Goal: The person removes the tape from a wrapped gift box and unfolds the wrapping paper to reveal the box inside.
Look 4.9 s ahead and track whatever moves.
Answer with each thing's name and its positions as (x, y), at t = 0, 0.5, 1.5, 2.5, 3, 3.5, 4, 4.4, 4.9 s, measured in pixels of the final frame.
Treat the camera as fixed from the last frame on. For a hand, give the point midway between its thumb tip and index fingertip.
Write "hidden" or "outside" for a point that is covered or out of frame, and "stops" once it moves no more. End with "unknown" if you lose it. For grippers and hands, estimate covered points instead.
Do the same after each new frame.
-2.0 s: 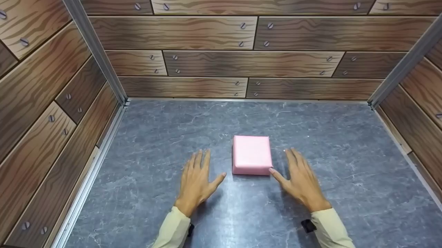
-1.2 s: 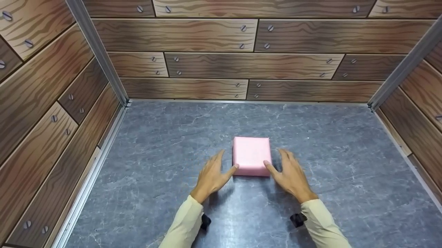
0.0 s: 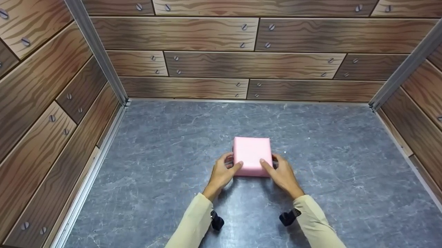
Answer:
left hand: (244, 160) (244, 160) (242, 159) (240, 157) (236, 152) stops

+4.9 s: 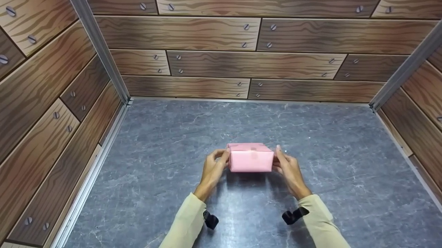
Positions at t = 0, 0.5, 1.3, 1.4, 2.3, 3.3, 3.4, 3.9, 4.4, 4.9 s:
left hand: (236, 152) (239, 155) (240, 163) (239, 163) (241, 164) (257, 162) (259, 162) (261, 165) unknown
right hand: (278, 154) (274, 160) (271, 166) (271, 166) (272, 168) (274, 159) stops

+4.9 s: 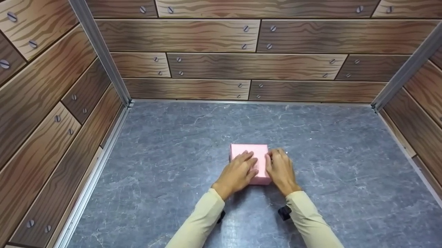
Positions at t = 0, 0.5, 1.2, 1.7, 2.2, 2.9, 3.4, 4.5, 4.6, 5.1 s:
right hand: (272, 158) (275, 157) (277, 158) (277, 158) (279, 159) (281, 160) (285, 160) (282, 160) (279, 162) (272, 170)

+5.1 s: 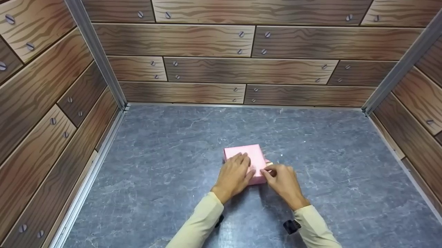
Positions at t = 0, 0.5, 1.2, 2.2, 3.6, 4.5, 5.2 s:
right hand: (268, 172) (268, 171) (268, 167) (266, 163) (262, 162) (260, 163) (265, 163)

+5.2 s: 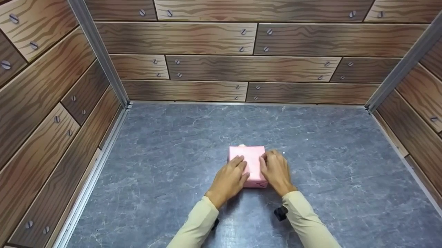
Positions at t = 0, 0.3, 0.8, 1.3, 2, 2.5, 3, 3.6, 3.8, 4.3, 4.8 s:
right hand: (267, 161) (271, 161) (274, 160) (278, 161) (280, 162) (281, 162) (282, 162) (282, 163) (283, 163) (278, 165) (273, 169)

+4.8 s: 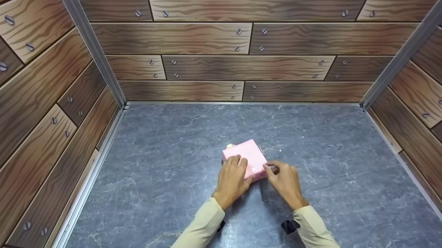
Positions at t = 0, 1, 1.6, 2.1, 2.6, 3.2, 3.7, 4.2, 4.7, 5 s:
right hand: (270, 167) (267, 168) (265, 166) (267, 165) (267, 163) (261, 158) (264, 157) (272, 158) (275, 158) (278, 159)

